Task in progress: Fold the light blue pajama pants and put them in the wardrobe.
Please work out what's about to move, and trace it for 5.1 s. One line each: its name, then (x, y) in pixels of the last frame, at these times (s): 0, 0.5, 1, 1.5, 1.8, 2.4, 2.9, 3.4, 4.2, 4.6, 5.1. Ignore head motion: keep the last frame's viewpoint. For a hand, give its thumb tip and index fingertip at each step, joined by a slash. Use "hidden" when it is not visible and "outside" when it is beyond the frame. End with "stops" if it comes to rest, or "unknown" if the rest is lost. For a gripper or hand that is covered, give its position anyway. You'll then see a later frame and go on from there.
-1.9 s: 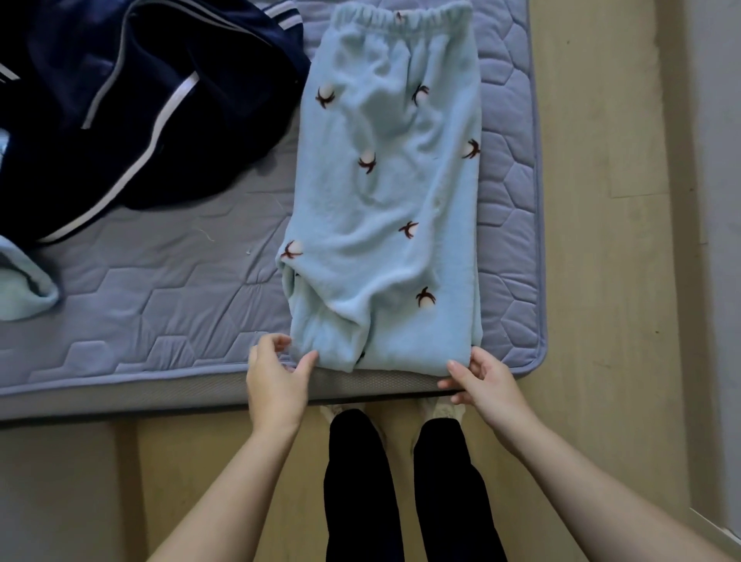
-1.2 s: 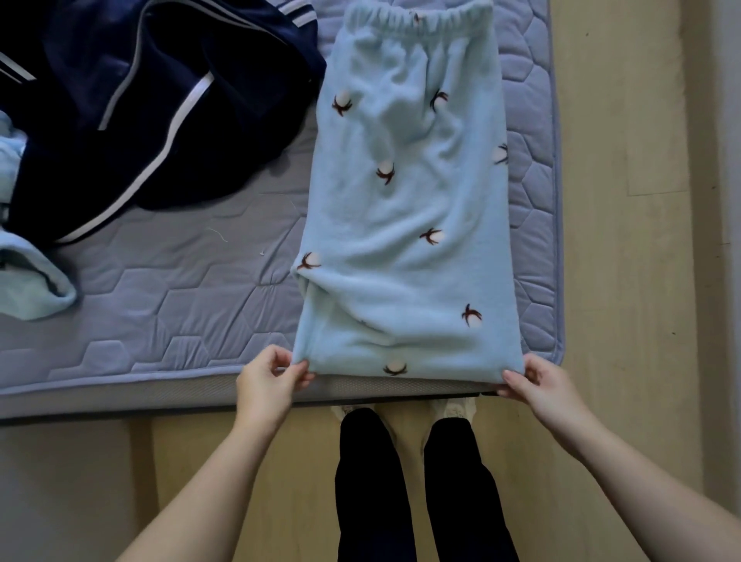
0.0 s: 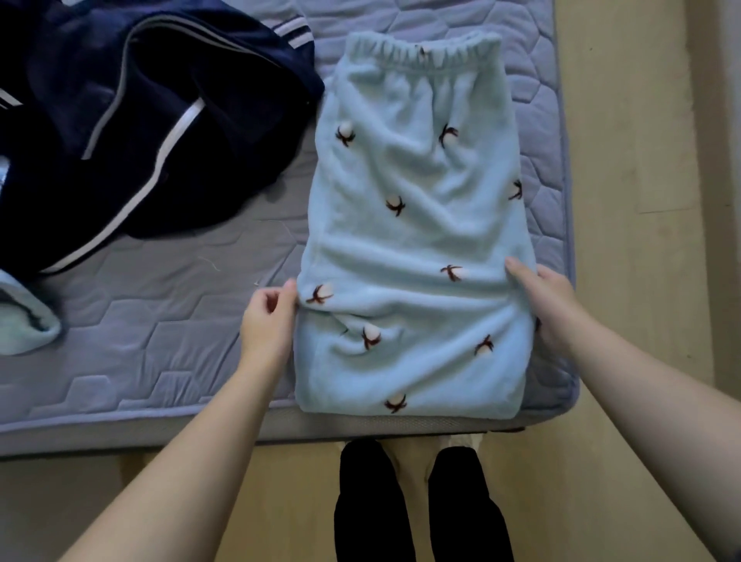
light blue pajama pants: (417, 232) (409, 236) (408, 233) (405, 230) (402, 232) (412, 312) (400, 185) (396, 193) (399, 187) (404, 199) (397, 186)
left hand: (288, 280)/(294, 297) (329, 198)/(307, 202) (342, 91)/(326, 103) (342, 220)/(328, 218) (355, 357)/(344, 333) (289, 421)/(283, 369) (350, 137)/(318, 129) (324, 211)/(312, 224) (299, 196)/(323, 196) (350, 205)/(353, 213) (286, 128)/(296, 146)
right hand: (503, 256)/(497, 263) (484, 162)/(481, 174) (488, 75)/(481, 94) (478, 179)/(484, 182) (449, 337)/(453, 336) (553, 411)/(560, 329) (489, 133)/(491, 150) (471, 202)/(477, 226) (503, 181)/(485, 213) (485, 184)/(470, 194) (505, 125)/(486, 149)

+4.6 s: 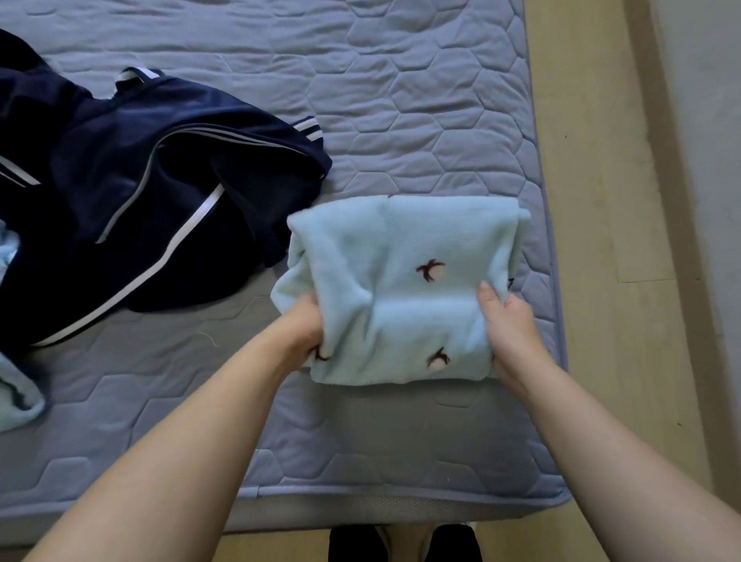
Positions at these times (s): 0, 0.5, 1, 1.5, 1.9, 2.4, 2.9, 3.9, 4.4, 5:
light blue pajama pants: (405, 290) (399, 278) (402, 300) (402, 298) outside hidden hidden hidden hidden hidden
left hand: (354, 295)/(357, 303) (296, 223)/(305, 240) (326, 323)/(320, 335) (334, 287)/(343, 298) (366, 502)/(391, 503) unknown
right hand: (481, 279)/(467, 285) (499, 229)/(482, 247) (467, 316)/(469, 309) (463, 299)/(458, 300) outside unknown

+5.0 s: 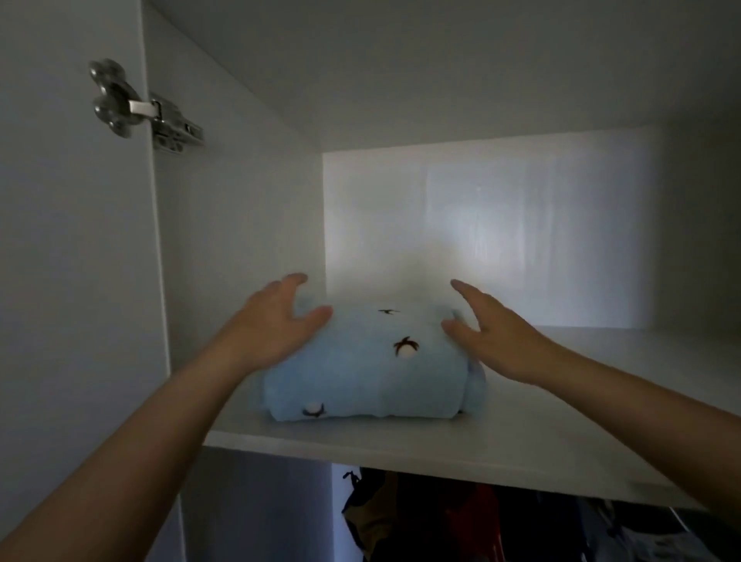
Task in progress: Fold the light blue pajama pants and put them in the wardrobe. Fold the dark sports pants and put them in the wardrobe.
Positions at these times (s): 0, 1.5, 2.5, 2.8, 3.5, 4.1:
light blue pajama pants: (373, 362) (361, 307) hidden hidden hidden hidden
left hand: (332, 302)/(305, 272) (366, 302)/(357, 301) unknown
right hand: (438, 320)/(447, 278) (376, 314)/(383, 297) unknown

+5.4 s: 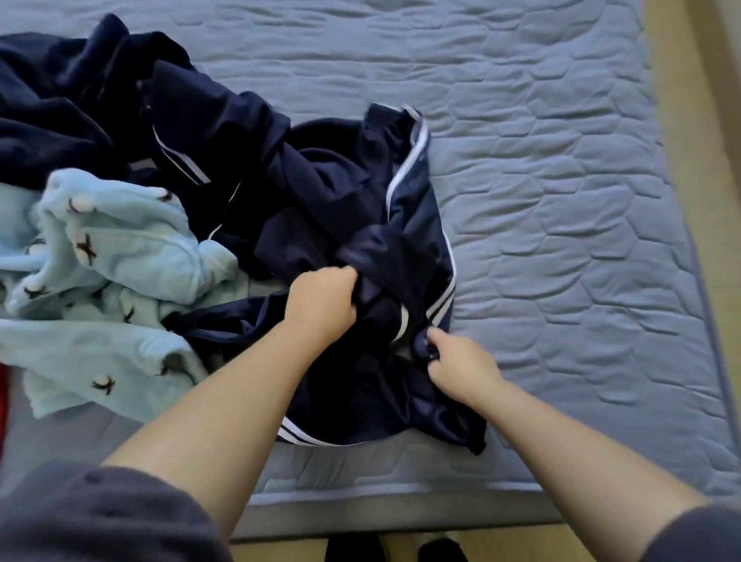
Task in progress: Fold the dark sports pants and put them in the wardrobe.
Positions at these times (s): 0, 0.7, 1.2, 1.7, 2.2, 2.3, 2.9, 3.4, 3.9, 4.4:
dark sports pants with white stripes: (388, 365) (427, 387) hidden hidden hidden hidden hidden hidden hidden hidden
navy sports jacket: (295, 209) outside stops
left hand: (345, 292)/(347, 273) (396, 352)/(391, 358) unknown
right hand: (440, 358)/(430, 347) (481, 315)/(500, 300) unknown

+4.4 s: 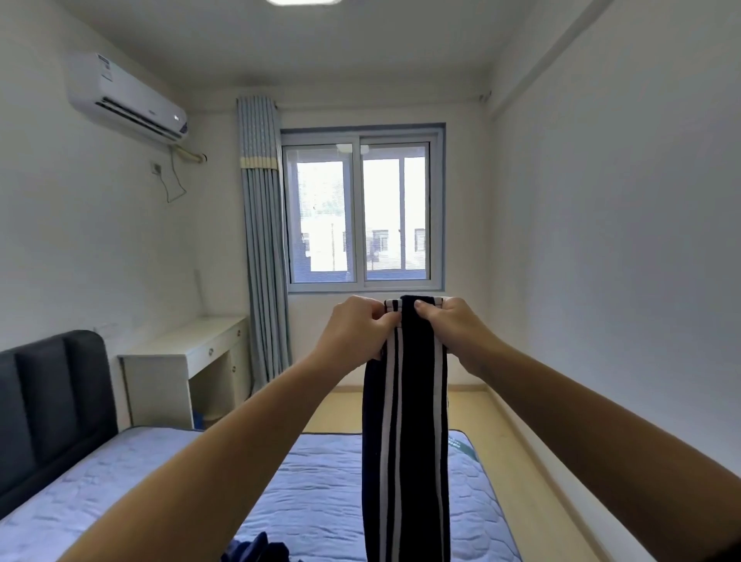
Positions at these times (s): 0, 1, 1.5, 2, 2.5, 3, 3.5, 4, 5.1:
dark sports pants with white stripes: (405, 435) (404, 446) (411, 448) (402, 451) (419, 434) (451, 443) (434, 373) (439, 338) outside
left hand: (397, 310)/(392, 330) (430, 351)/(403, 343) (429, 337)/(404, 317) (426, 338)/(394, 331) (382, 358)/(370, 311) (375, 361)/(386, 369) (410, 264)/(410, 236) (426, 211)/(421, 201) outside
right hand: (412, 299)/(405, 316) (437, 341)/(418, 352) (443, 356)/(435, 327) (436, 356)/(428, 348) (455, 317)/(449, 319) (473, 333)/(467, 338) (480, 262)/(481, 237) (469, 210)/(478, 198) outside

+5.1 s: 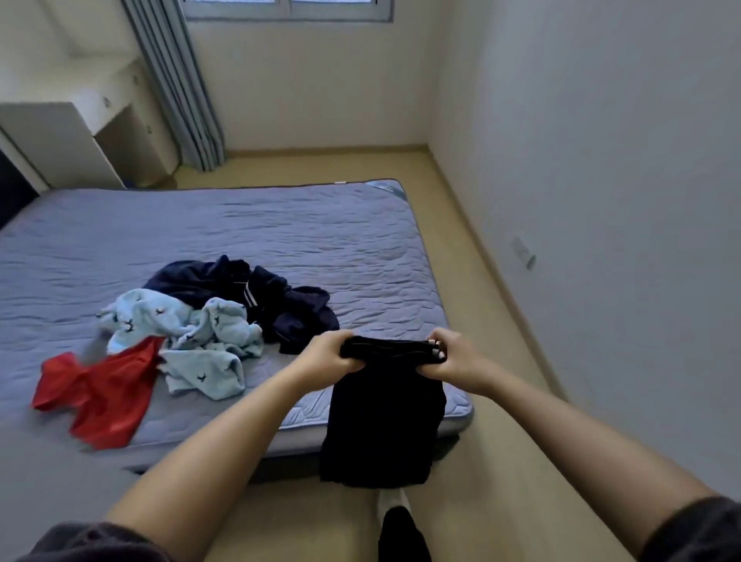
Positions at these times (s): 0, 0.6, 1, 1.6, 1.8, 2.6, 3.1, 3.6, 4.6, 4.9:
dark sports pants with white stripes: (384, 415) (375, 374) (373, 396) (376, 355) (380, 297) (377, 341) (380, 333) (380, 340) (365, 270) (425, 282)
left hand: (360, 362)/(355, 358) (364, 356)/(366, 354) (359, 365)/(355, 364) (367, 335)/(367, 330) (368, 270)/(369, 256) (364, 384)/(369, 383) (368, 331)/(368, 328) (370, 322)/(372, 315) (364, 258)/(371, 263) (413, 224)/(425, 238)
right hand: (419, 371)/(430, 358) (395, 361)/(392, 358) (383, 368)/(388, 365) (393, 335)/(391, 327) (397, 270)/(396, 256) (403, 388)/(398, 378) (395, 334)/(396, 328) (396, 328)/(413, 327) (384, 277)/(372, 271) (482, 291)/(453, 295)

